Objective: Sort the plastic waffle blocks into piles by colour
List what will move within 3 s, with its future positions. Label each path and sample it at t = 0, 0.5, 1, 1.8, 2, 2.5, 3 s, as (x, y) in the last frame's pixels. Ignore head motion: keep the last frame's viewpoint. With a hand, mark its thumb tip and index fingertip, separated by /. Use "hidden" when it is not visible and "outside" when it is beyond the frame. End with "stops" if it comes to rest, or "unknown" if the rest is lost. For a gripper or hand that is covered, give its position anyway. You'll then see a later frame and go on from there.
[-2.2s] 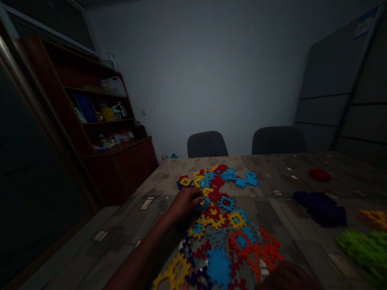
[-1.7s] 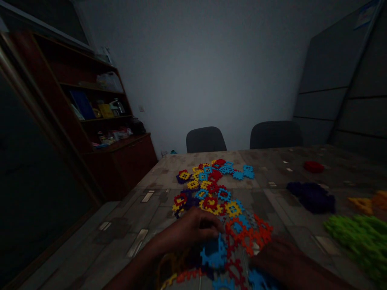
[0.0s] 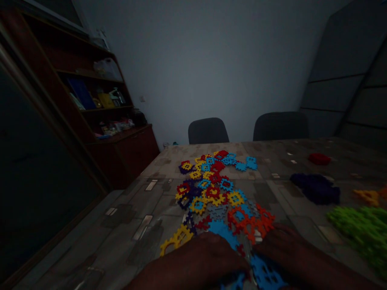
light blue square waffle block: (233, 283) (227, 277) (231, 279) (223, 268) (223, 268) (223, 268) hidden
light blue square waffle block: (226, 184) (226, 184) (226, 184) (229, 186) (227, 188) (221, 193) (230, 278)
stack of light blue waffle blocks: (266, 273) (265, 273) (266, 274) (255, 264) (256, 263) (263, 270) (267, 277)
left hand: outside/(257, 276) (220, 289)/(228, 267) (221, 280)/(229, 268) (222, 191)/(229, 187) (228, 191)/(232, 185) (218, 201)/(226, 182) outside/(228, 248)
right hand: outside/(248, 247) outside/(250, 248) outside/(249, 249) (257, 259)/(247, 252) (257, 262)/(249, 253) (264, 274)/(249, 252) outside/(250, 257)

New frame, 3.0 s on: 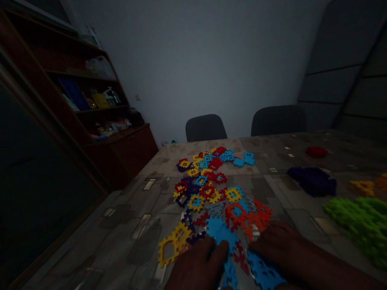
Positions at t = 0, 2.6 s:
right hand: (275, 288)/(247, 251) (258, 262)/(239, 235)

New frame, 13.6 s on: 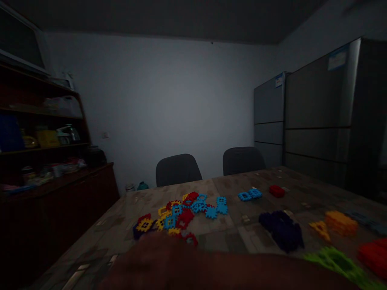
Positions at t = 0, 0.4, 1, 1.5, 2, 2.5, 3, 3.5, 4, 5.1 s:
green square waffle block: (331, 259) (331, 259) (331, 259) (320, 265) (311, 271) (310, 274) (317, 270) (325, 266) (333, 262) (333, 262)
right hand: (131, 283)/(115, 274) (191, 218)/(192, 212) (279, 222)/(280, 231) (336, 288)/outside (320, 278)/outside (310, 272)/outside (300, 277)/(314, 289) (302, 271)/(315, 287) unknown

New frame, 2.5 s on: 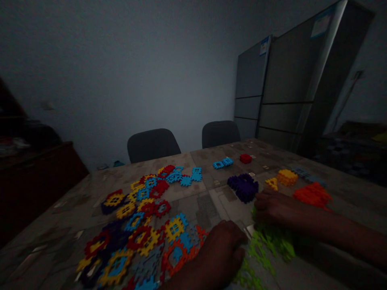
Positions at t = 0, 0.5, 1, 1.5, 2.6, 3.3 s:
green square waffle block: (258, 214) (263, 211) (268, 208) (275, 204) stops
green triangular waffle block: (246, 275) (246, 275) (246, 275) (246, 275) (256, 274) hidden
left hand: (241, 256)/(247, 252) (245, 251)/(248, 235) (250, 248)/(250, 223) (233, 271)/(236, 254) (253, 263)/(256, 240) outside/(278, 240)
right hand: (258, 213)/(265, 223) (251, 217)/(259, 224) (253, 214)/(260, 222) unknown

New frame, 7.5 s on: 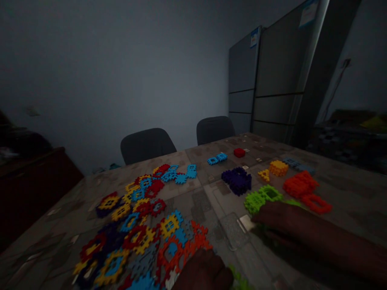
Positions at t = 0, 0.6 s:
green triangular waffle block: (238, 280) (220, 269)
left hand: (229, 280)/(222, 285) (207, 258)/(218, 265)
right hand: (267, 229)/(255, 234) (251, 269)/(235, 265)

